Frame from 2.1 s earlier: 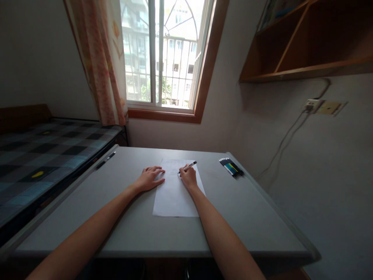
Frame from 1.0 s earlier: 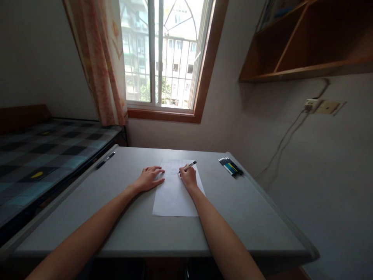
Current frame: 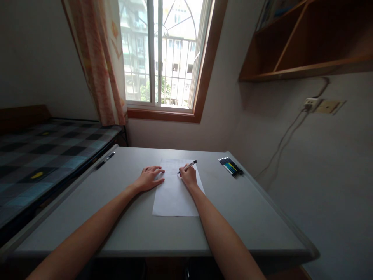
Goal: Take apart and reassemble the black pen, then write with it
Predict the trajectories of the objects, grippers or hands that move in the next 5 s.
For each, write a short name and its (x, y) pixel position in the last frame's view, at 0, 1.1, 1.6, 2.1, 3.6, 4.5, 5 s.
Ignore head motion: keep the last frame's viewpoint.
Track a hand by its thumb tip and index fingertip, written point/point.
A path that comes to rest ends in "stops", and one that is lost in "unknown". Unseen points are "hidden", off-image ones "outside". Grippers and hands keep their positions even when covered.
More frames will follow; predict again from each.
black pen with white label: (188, 166) (188, 167) (190, 166) (185, 167) (200, 163) (196, 161) (193, 161)
right hand: (182, 169)/(182, 173) (183, 168)/(183, 172) (184, 168)/(183, 171) (180, 169)/(180, 173) (199, 159)/(195, 159) (196, 159)/(194, 159) (197, 158)/(195, 163)

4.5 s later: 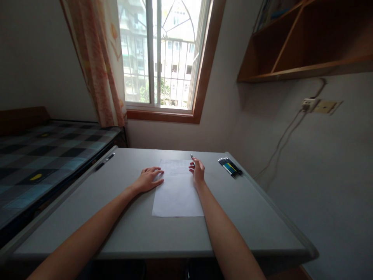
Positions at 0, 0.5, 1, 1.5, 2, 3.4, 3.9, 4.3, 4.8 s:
right hand: (195, 159)/(193, 160) (196, 158)/(194, 164) (196, 159)/(195, 164) (194, 159)/(194, 164) (193, 159)/(194, 165) (193, 159)/(192, 165) (189, 160)/(190, 168) stops

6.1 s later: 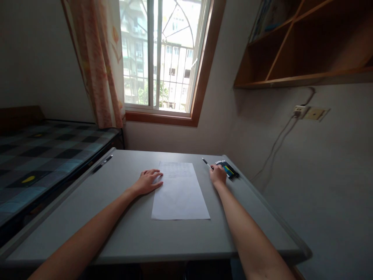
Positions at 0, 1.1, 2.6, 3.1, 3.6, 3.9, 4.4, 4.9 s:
black pen with white label: (209, 165) (223, 171) stops
white sheet of paper: (178, 189) (178, 189) (178, 189) (169, 183) (146, 174) (135, 178) (130, 176) (130, 175)
left hand: (162, 183)/(163, 176) (162, 183)/(163, 176) (162, 183)/(163, 175) (153, 177)/(160, 175) (138, 170)/(139, 167) (137, 169)/(132, 170) (139, 168)/(137, 165) (165, 182)/(163, 173)
right hand: (212, 169)/(211, 167) (224, 170)/(224, 171) (197, 167)/(195, 168) (191, 169)/(190, 170) (187, 172)/(186, 172) (186, 172)/(185, 172) (182, 174)/(186, 169) unknown

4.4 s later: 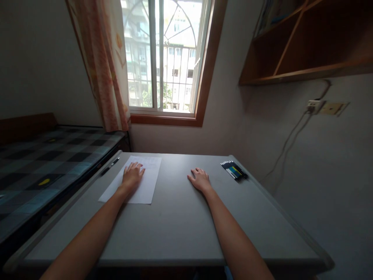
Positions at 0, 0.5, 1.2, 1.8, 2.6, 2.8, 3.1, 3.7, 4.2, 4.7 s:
black pen with white label: (110, 166) (110, 166) (110, 166) (110, 166) (114, 168) (115, 168) (118, 169) (166, 164) (171, 171) (174, 168)
left hand: (144, 170)/(143, 167) (171, 185)/(169, 175) (156, 171)/(153, 165) (129, 168)/(119, 169) (125, 170)/(121, 171) (121, 173)/(123, 169) (121, 175)/(122, 169) (156, 173)/(167, 171) (162, 178)/(172, 179) (166, 175)/(167, 168)

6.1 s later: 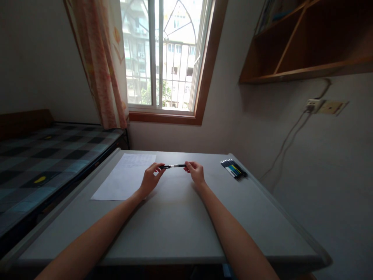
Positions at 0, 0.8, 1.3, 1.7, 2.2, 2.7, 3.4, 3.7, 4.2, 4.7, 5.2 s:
left hand: (165, 170)/(165, 166) (165, 169)/(163, 161) (165, 169)/(164, 166) (165, 169)/(163, 168) (164, 169)/(163, 171) (164, 168)/(161, 176) (167, 171)/(166, 169) (166, 172)/(167, 169) (167, 174)/(166, 173) (166, 173)/(162, 179) (165, 172)/(163, 177)
right hand: (187, 162)/(186, 165) (188, 161)/(187, 170) (188, 162)/(187, 169) (188, 162)/(186, 169) (187, 162)/(186, 169) (187, 162)/(186, 169) (190, 160)/(188, 170) stops

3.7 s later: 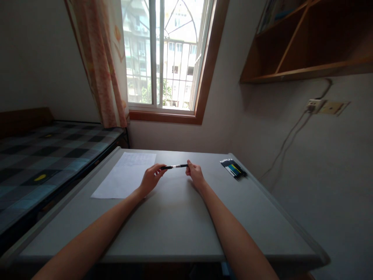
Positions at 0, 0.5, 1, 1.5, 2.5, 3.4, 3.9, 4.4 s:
left hand: (166, 171)/(167, 168) (166, 173)/(166, 172) (166, 172)/(162, 178) (165, 171)/(163, 176) (166, 171)/(165, 171) (166, 172)/(165, 172) stops

